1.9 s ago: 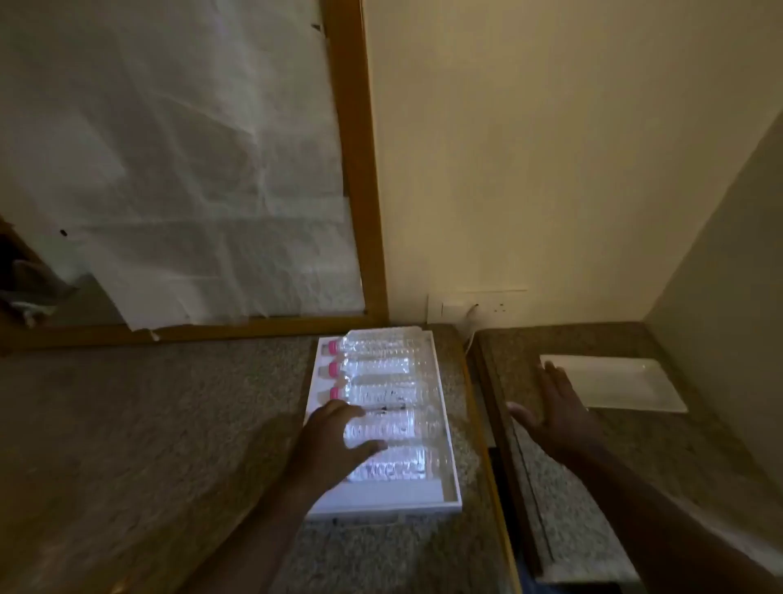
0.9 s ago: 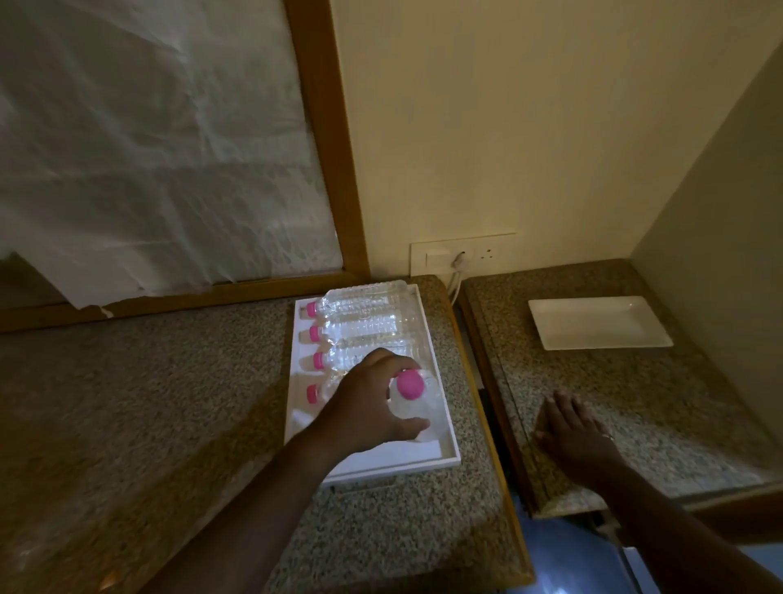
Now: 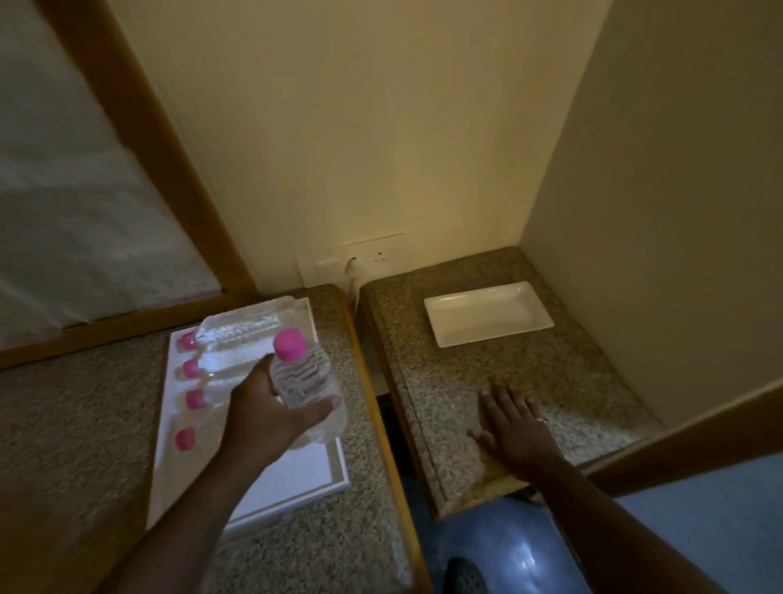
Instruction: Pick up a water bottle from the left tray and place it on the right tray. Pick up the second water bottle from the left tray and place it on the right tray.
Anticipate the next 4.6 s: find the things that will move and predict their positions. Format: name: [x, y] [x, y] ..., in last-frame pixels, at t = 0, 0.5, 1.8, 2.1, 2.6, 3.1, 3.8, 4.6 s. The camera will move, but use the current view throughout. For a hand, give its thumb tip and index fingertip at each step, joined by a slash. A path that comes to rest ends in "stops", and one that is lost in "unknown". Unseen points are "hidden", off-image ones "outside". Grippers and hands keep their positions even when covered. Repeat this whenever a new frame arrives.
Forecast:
clear water bottle with pink cap: [308, 389] [488, 278] [508, 286] stops
clear water bottle with pink cap: [214, 434] [214, 434] [214, 434] [214, 434] [214, 434] [244, 470] [224, 447] [246, 400]
left hand: [337, 414]/[308, 369] [511, 297]/[483, 263] [464, 364]/[432, 322] [376, 394]/[341, 339] [227, 467]/[211, 414] [227, 506]/[216, 453] [238, 462]/[209, 384] [278, 401]/[241, 374]
right hand: [470, 427]/[485, 390] [508, 402]/[515, 368] [474, 414]/[485, 391] [422, 435]/[432, 406] [418, 437]/[429, 402] [416, 435]/[429, 403] [418, 438]/[429, 403] [427, 428]/[443, 398]

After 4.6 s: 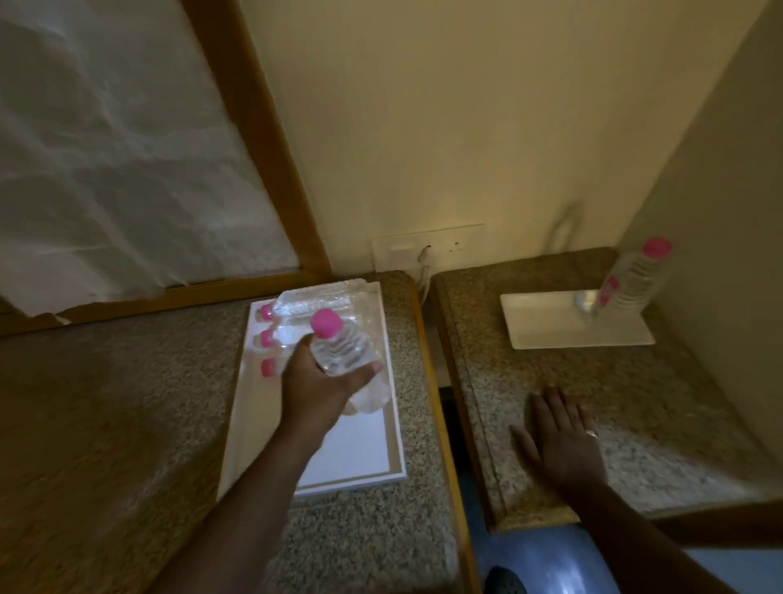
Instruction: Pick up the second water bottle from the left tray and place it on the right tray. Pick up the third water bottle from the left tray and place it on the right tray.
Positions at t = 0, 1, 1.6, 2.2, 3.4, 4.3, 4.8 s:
clear water bottle with pink cap: [349, 361] [589, 287] stops
clear water bottle with pink cap: [288, 365] [288, 365] [288, 365] [288, 365] [347, 408] [355, 389] [379, 384]
left hand: [380, 369]/[346, 336] [623, 308]/[598, 272] [611, 317]/[567, 270] [479, 364]/[447, 308] [317, 444]/[315, 393] [360, 402]/[344, 351] [397, 417]/[372, 364]
right hand: [516, 424]/[534, 397] [586, 414]/[596, 385] [586, 414]/[597, 384] [523, 425]/[533, 396] [491, 433]/[504, 398] stops

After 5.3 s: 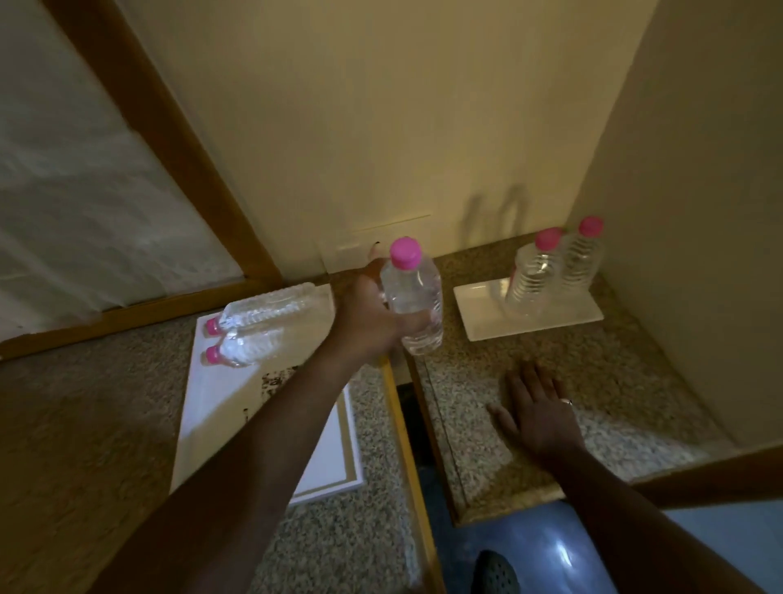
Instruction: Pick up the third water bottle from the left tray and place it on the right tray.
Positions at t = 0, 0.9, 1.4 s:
clear water bottle with pink cap: [412, 298] [500, 279] [504, 281]
left hand: [435, 316]/[417, 272] [511, 303]/[492, 262] [496, 310]/[459, 266]
right hand: [493, 402]/[512, 372] [510, 388]/[528, 360] [510, 387]/[532, 357]

